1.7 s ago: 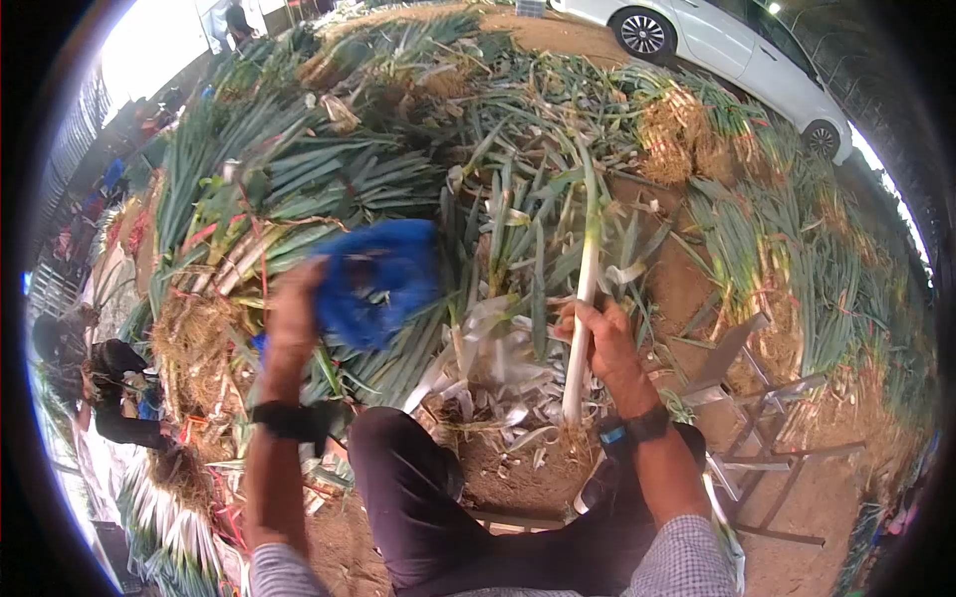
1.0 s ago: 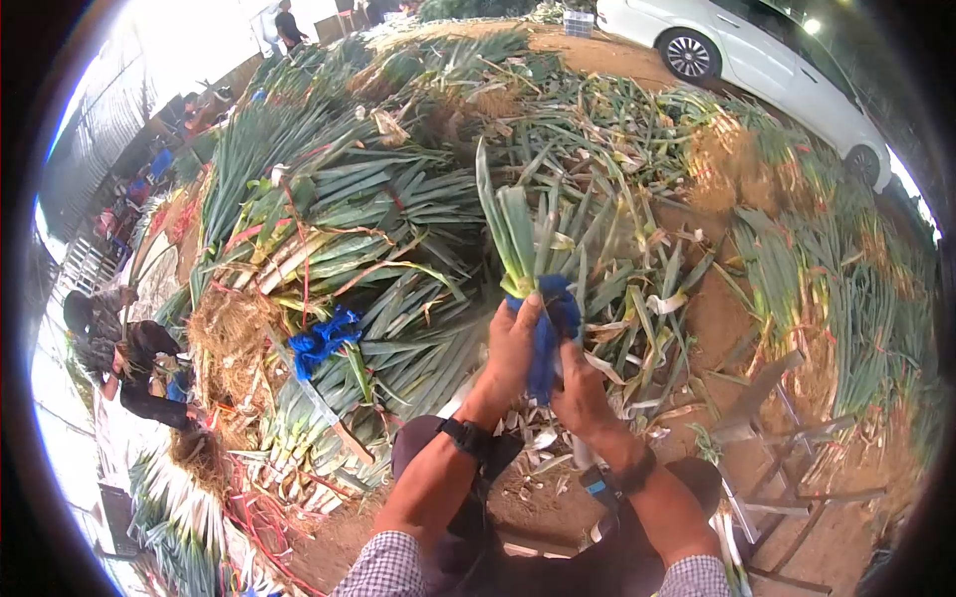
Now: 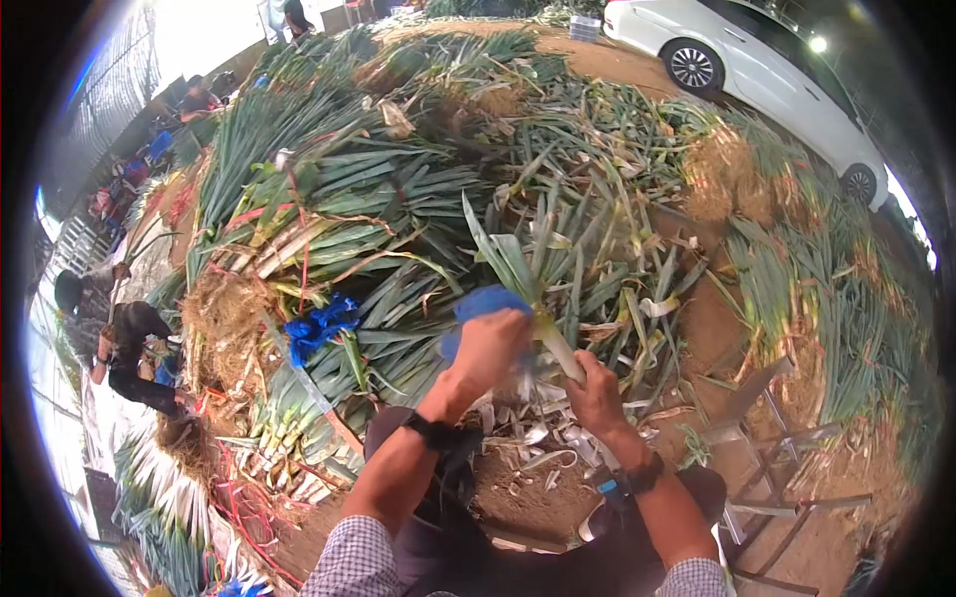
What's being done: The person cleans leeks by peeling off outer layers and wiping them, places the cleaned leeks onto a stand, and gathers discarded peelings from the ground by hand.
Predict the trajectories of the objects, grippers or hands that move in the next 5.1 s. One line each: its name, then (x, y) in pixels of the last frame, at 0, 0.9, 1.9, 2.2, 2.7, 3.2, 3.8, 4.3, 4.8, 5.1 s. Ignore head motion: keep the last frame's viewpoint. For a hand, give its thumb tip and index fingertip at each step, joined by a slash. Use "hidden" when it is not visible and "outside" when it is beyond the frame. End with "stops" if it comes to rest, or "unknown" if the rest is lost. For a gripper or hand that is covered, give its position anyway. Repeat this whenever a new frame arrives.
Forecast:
peeled leek with straight white stalk: (544, 325) (519, 305) (565, 296) (524, 312) (552, 321) (569, 296) (535, 333) (485, 317) (481, 304) (412, 284)
blue wiping cloth: (487, 313) (544, 323) (541, 347) (553, 341) (562, 339) (536, 379) (560, 360) (640, 360) (500, 307) (590, 459)
left hand: (528, 329)/(520, 329) (510, 297)/(523, 299) (533, 332)/(529, 324) (528, 309)/(551, 327) (551, 314)/(561, 321) (563, 348)/(555, 335) (552, 338)/(558, 358) (495, 313)/(510, 328) (484, 295)/(517, 294) (412, 270)/(434, 277)
right hand: (569, 376)/(574, 354) (542, 387)/(543, 349) (583, 362)/(594, 329) (546, 374)/(548, 353) (580, 378)/(568, 379) (582, 357)/(575, 365) (559, 368)/(561, 346) (665, 345)/(671, 332) (495, 328)/(512, 318) (604, 435)/(608, 436)

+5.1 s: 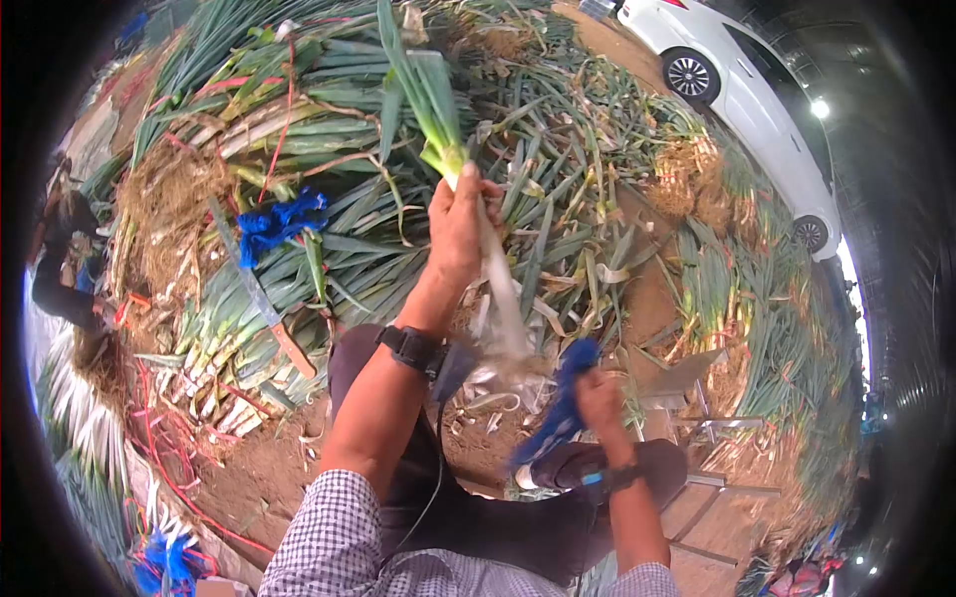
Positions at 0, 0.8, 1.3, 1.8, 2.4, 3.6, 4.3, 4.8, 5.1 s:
peeled leek with straight white stalk: (460, 182) (496, 206) (410, 201) (477, 243) (510, 263) (726, 581) (598, 531) (614, 524) (658, 531)
blue wiping cloth: (565, 400) (517, 260) (656, 380) (526, 342) (638, 120) hidden hidden hidden hidden
left hand: (470, 166)/(483, 181) (518, 195)/(517, 204) (422, 172)/(421, 185) (492, 221)/(491, 232) (530, 250)/(524, 247) (575, 350)/(569, 341) (574, 374)/(562, 366) (579, 343)/(579, 334) (549, 231)/(550, 228)
right hand: (582, 378)/(583, 380) (516, 284)/(505, 276) (670, 368)/(672, 360) (538, 357)/(536, 331) (633, 104)/(604, 108) (734, 571)/(731, 566) (613, 525)/(612, 524) (623, 515)/(619, 508) (749, 434)/(743, 426)

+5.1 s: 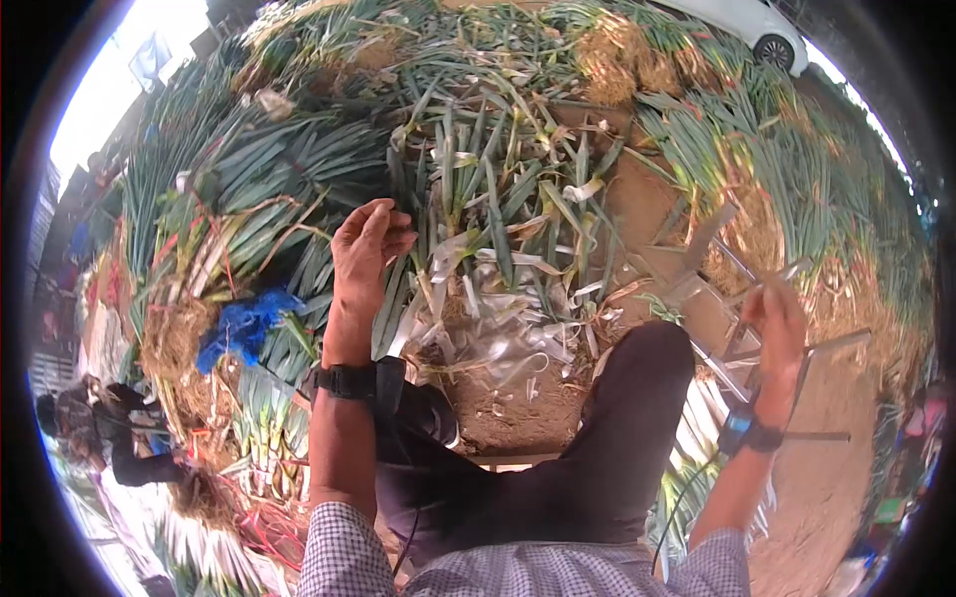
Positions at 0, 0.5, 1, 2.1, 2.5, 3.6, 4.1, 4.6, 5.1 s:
leek with long leaves and curved root end: (451, 231) (451, 231) (451, 231) (475, 191) (457, 243) (512, 209) (582, 172) (601, 162) (661, 148)
bunch of leek peelings: (485, 296) (485, 296) (518, 218) (563, 223) (563, 223) hidden hidden hidden hidden
wilted outer leek leaf: hidden hidden hidden hidden hidden (480, 108) (465, 199) (442, 237) (433, 244)
left hand: (384, 210)/(392, 205) (367, 220)/(378, 225) (372, 229)/(374, 232) (432, 263)/(433, 248) (476, 267)/(489, 281) (506, 230)/(518, 241) (485, 246)/(496, 252) (443, 279)/(446, 290) (447, 269)/(426, 266)
right hand: (769, 290)/(760, 283) (464, 303)/(459, 295) (502, 242)/(508, 238) (490, 261)/(488, 258) (474, 316)/(484, 299) (511, 180)/(504, 176) (592, 140)/(590, 149) (623, 135)/(627, 140) (667, 146)/(684, 127)

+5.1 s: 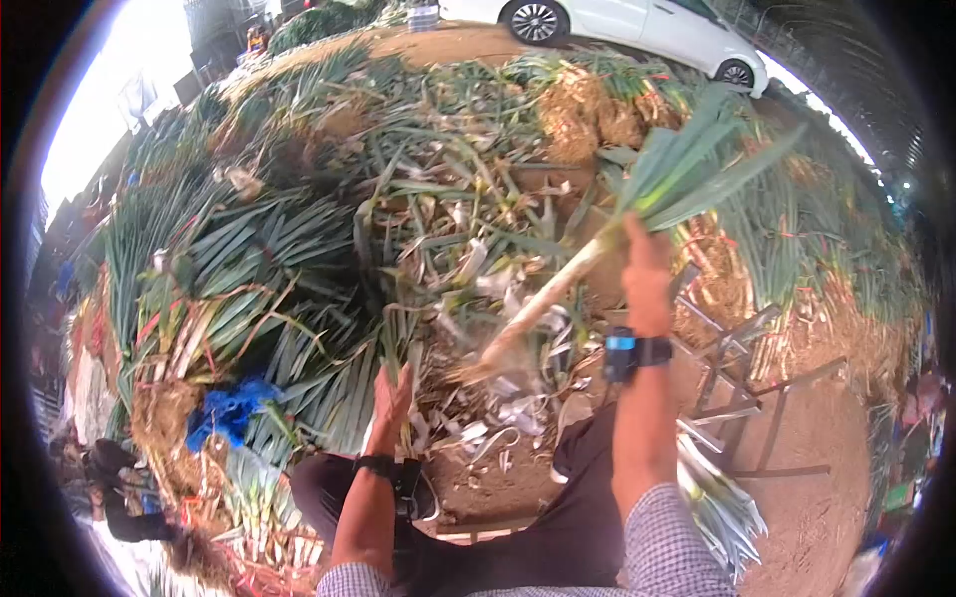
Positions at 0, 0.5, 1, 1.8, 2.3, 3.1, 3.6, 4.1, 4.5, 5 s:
leek with long leaves and curved root end: (609, 237) (520, 291) (491, 296) (452, 338) (469, 283) (482, 309) (493, 302) (581, 260) (612, 249) (580, 271)
wilted outer leek leaf: (397, 340) (394, 366) (394, 366) hidden hidden hidden hidden hidden hidden hidden
wide strip of leek skin: hidden hidden hidden hidden hidden hidden (418, 344) (376, 391) hidden hidden
left hand: (411, 366)/(392, 360) (515, 428)/(522, 437) (473, 410)/(479, 426) (437, 410)/(456, 424) (419, 443)/(438, 450) (473, 343)/(466, 336) (406, 343)/(422, 342) (307, 381)/(325, 385) (359, 362)/(339, 317) (448, 379)/(444, 350)
right hand: (615, 237)/(633, 212) (520, 255)/(524, 257) (490, 261)/(510, 261) (565, 213)/(566, 228) (518, 246)/(493, 261) (475, 266)/(462, 272) (487, 249)/(490, 251) (607, 218)/(600, 224) (648, 217)/(636, 220) (625, 220)/(612, 224)

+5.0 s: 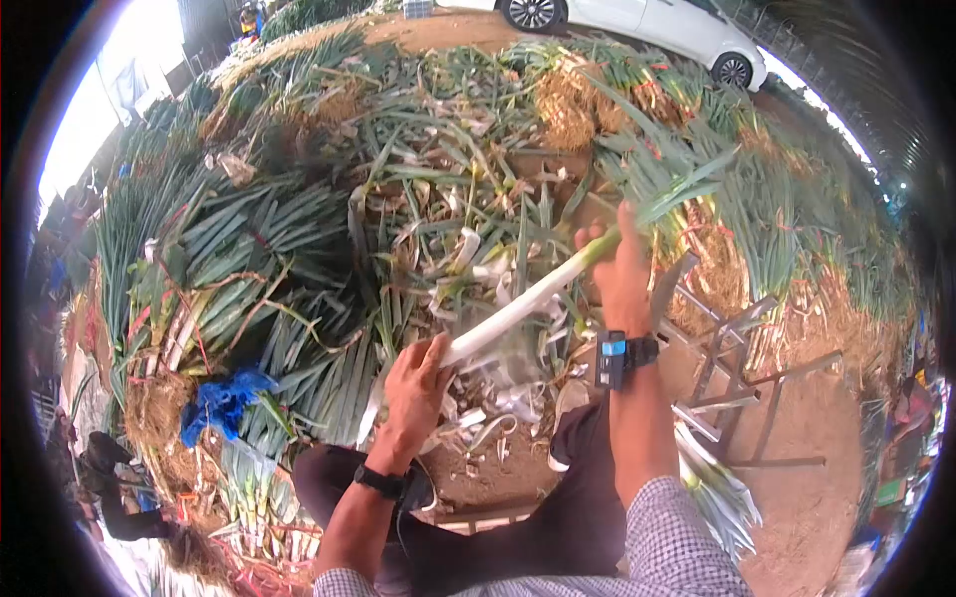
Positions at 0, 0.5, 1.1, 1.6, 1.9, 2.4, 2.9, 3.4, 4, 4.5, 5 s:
leek with long leaves and curved root end: (586, 257) (580, 271) (587, 263) (564, 257) (522, 278) (518, 281) (524, 287) (520, 281) (506, 273) (486, 278) (530, 258)
left hand: (450, 367)/(446, 336) (469, 392)/(472, 380) (466, 400)/(471, 384) (473, 344)/(469, 330) (518, 304)/(503, 298) (514, 310)/(493, 292) (454, 284)/(477, 302) (493, 318)/(489, 319) (440, 325)/(431, 325) (468, 297)/(458, 303) (392, 338)/(387, 344)
right hand: (631, 206)/(617, 210) (621, 203)/(617, 211) (627, 206)/(607, 212) (580, 212)/(570, 204) (538, 229)/(528, 222) (540, 225)/(513, 227) (544, 218)/(516, 222) (543, 217)/(522, 226) (534, 208)/(516, 215) (522, 208)/(510, 212) (573, 196)/(558, 202)

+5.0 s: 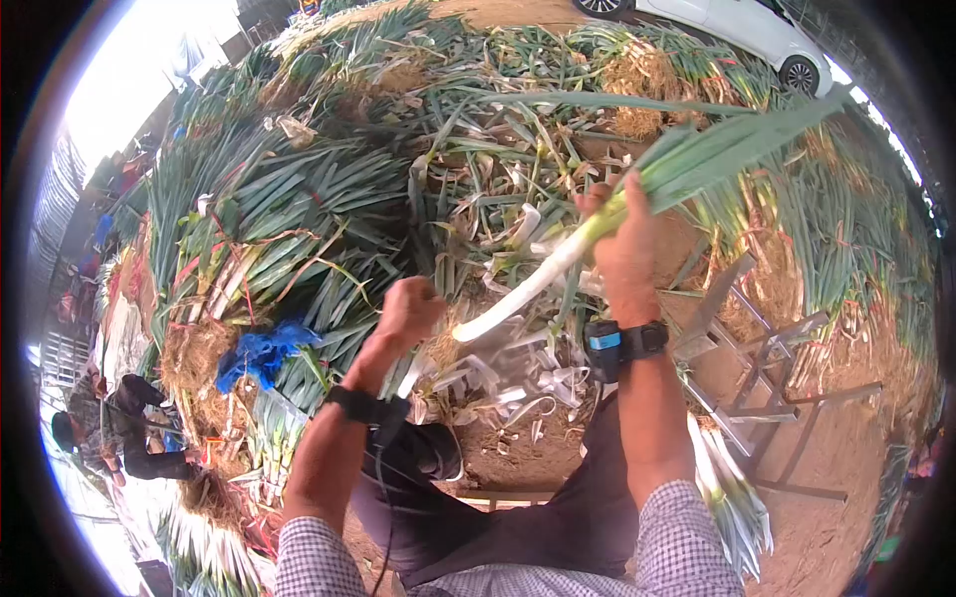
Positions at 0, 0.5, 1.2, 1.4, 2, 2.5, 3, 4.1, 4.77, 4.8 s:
leek with long leaves and curved root end: (587, 234) (550, 238) (635, 223) (632, 219) (617, 221) (586, 240) (563, 236) (632, 230) (609, 235) (608, 234)
left hand: (440, 302)/(434, 307) (526, 271)/(498, 277) (339, 350)/(336, 352) (383, 325)/(373, 294) (487, 345)/(495, 344) (492, 387)/(489, 380) (483, 334)/(474, 324) (433, 318)/(441, 330) (458, 354)/(454, 337) (450, 349)/(445, 330)
right hand: (635, 175)/(620, 180) (606, 175)/(585, 180) (694, 185)/(672, 188) (697, 185)/(678, 186) (612, 187)/(609, 195) (589, 189)/(587, 199) (551, 195)/(562, 204) (650, 180)/(647, 197) (613, 185)/(616, 204) (614, 185)/(616, 203)

